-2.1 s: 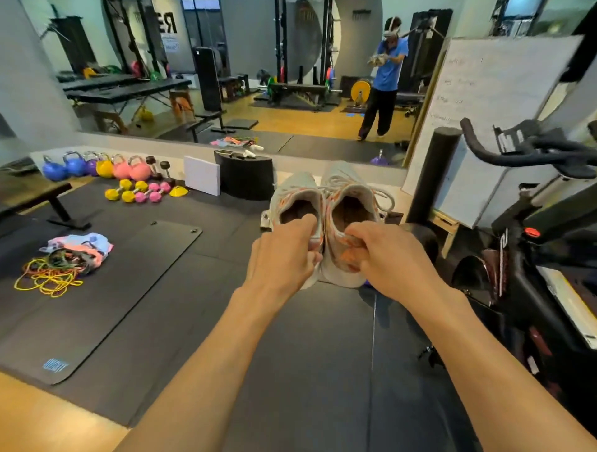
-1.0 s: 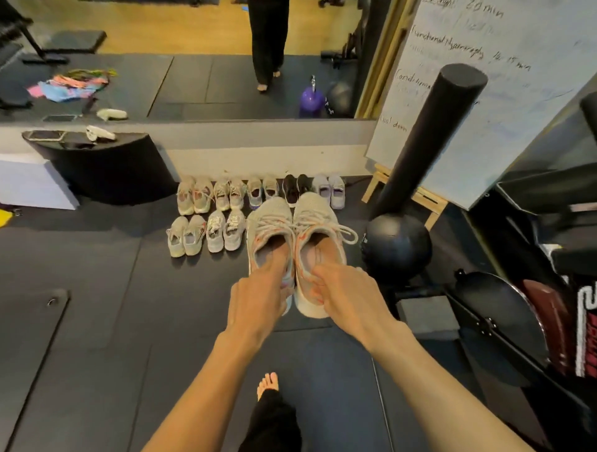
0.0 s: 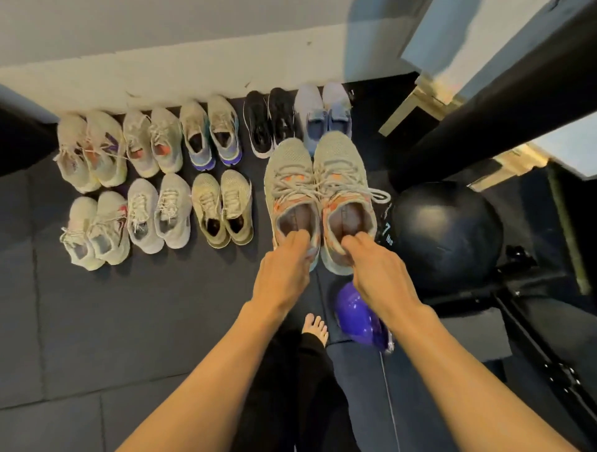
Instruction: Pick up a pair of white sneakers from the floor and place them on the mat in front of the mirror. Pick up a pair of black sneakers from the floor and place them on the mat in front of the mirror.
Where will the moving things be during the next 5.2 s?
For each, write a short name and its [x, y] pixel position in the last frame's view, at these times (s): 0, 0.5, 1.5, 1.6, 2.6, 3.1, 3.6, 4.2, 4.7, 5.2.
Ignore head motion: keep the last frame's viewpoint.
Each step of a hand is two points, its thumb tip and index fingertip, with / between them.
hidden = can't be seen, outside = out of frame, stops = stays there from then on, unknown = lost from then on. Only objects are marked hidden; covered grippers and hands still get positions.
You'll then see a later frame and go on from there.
white sneaker with orange accents: [292, 200] [269, 197] [259, 191] [259, 191] hidden hidden hidden hidden hidden hidden
white sneaker with orange accents: [344, 198] [297, 196] [277, 187] [277, 187] hidden hidden hidden hidden hidden hidden
left hand: [306, 252]/[303, 250] [280, 225]/[276, 224] [265, 169]/[263, 169] [262, 138]/[261, 139] unknown
right hand: [362, 265]/[345, 250] [308, 228]/[303, 226] [283, 173]/[275, 162] [280, 150]/[272, 134] unknown

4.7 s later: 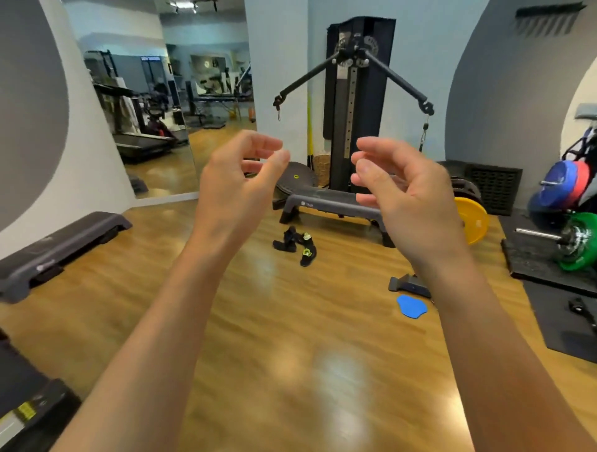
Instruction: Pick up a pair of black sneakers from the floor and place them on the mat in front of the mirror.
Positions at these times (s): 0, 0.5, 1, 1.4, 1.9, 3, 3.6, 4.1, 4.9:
black sneaker with lime collar: [304, 240] [304, 240] [304, 240] [304, 240] [304, 240] [305, 247] [294, 232] [306, 187] [340, 117]
black sneaker with lime collar: [308, 255] [308, 255] [308, 255] [308, 255] [308, 255] [309, 253] [305, 239] [318, 187] [349, 120]
left hand: [285, 144]/[283, 141] [301, 119]/[303, 119] [302, 125]/[303, 125] [299, 136]/[299, 136] [300, 162]/[301, 162] [287, 288]/[288, 283] [293, 240]/[295, 239] [304, 180]/[306, 181] [340, 104]/[339, 103]
right hand: [364, 157]/[359, 135] [315, 132]/[313, 123] [315, 131]/[313, 124] [307, 139]/[306, 134] [308, 167]/[308, 164] [302, 254]/[305, 255] [309, 237]/[308, 238] [318, 180]/[317, 181] [344, 104]/[345, 105]

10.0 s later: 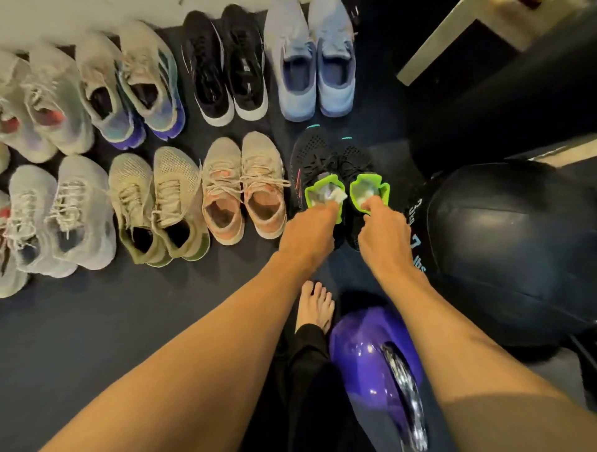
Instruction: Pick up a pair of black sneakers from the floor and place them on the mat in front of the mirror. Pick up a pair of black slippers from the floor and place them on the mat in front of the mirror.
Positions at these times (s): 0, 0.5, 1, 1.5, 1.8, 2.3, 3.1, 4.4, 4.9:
black sneaker with lime collar: [317, 182] [305, 170] [313, 190] [313, 190] [313, 190] [313, 190] hidden hidden hidden
black sneaker with lime collar: [362, 186] [337, 164] [360, 180] [360, 180] [360, 180] [360, 180] hidden hidden hidden
left hand: [324, 233]/[327, 214] [318, 213]/[319, 200] [321, 162]/[325, 157] unknown
right hand: [374, 221]/[366, 205] [351, 202]/[342, 187] [338, 166]/[331, 158] unknown

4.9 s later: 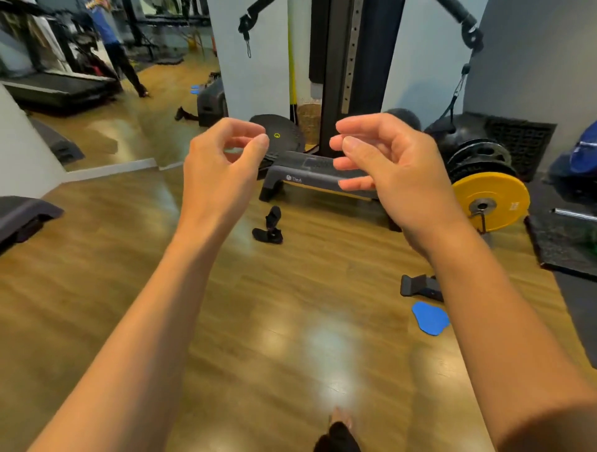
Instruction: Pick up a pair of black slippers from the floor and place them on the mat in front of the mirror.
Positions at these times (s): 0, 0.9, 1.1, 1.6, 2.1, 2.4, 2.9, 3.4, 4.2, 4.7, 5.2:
black slipper: [268, 236] [268, 236] [268, 236] [268, 236] [268, 236] [268, 236] [264, 235] [264, 211] [178, 47] [56, 16] [66, 99]
black slipper: [273, 218] [273, 218] [273, 218] [273, 218] [273, 218] [273, 218] [272, 216] [274, 212] [191, 39] [108, 11] [105, 65]
left hand: [263, 132]/[269, 129] [269, 106]/[270, 107] [264, 112]/[265, 112] [255, 143]/[261, 146] [264, 180]/[269, 185] [270, 208]/[276, 211] [280, 233]/[279, 233] [263, 199]/[259, 200] [193, 29]/[187, 17] [110, 8]/outside [101, 72]/[65, 56]
right hand: [348, 137]/[338, 121] [291, 91]/[288, 91] [282, 98]/[280, 97] [272, 129]/[270, 130] [273, 169]/[271, 172] [272, 196]/[270, 197] [268, 222]/[265, 223] [270, 200]/[267, 200] [202, 29]/[203, 19] [113, 5]/[106, 3] [90, 72]/[86, 70]

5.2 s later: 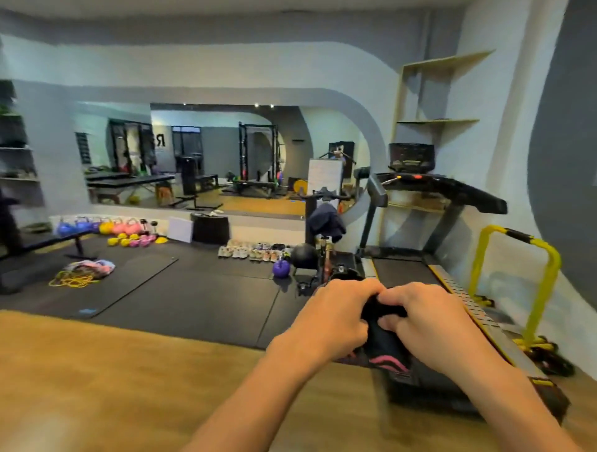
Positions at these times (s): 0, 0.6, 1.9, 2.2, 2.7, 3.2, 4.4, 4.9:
black slipper: [343, 294] [219, 236] [190, 189] [192, 191] [205, 199] [211, 203] [213, 241] [214, 258]
black slipper: [382, 331] [233, 239] [196, 186] [198, 188] [210, 195] [216, 199] [219, 240] [220, 257]
left hand: [362, 318]/[387, 297] [224, 242]/[236, 225] [191, 189]/[196, 182] [194, 191]/[198, 185] [206, 199]/[209, 194] [213, 203]/[215, 200] [212, 240]/[215, 241] [212, 258]/[215, 259]
right hand: [378, 318]/[370, 309] [234, 238]/[227, 234] [198, 185]/[194, 184] [198, 188]/[195, 188] [210, 196]/[210, 197] [216, 201]/[216, 202] [218, 240]/[217, 241] [217, 259]/[216, 260]

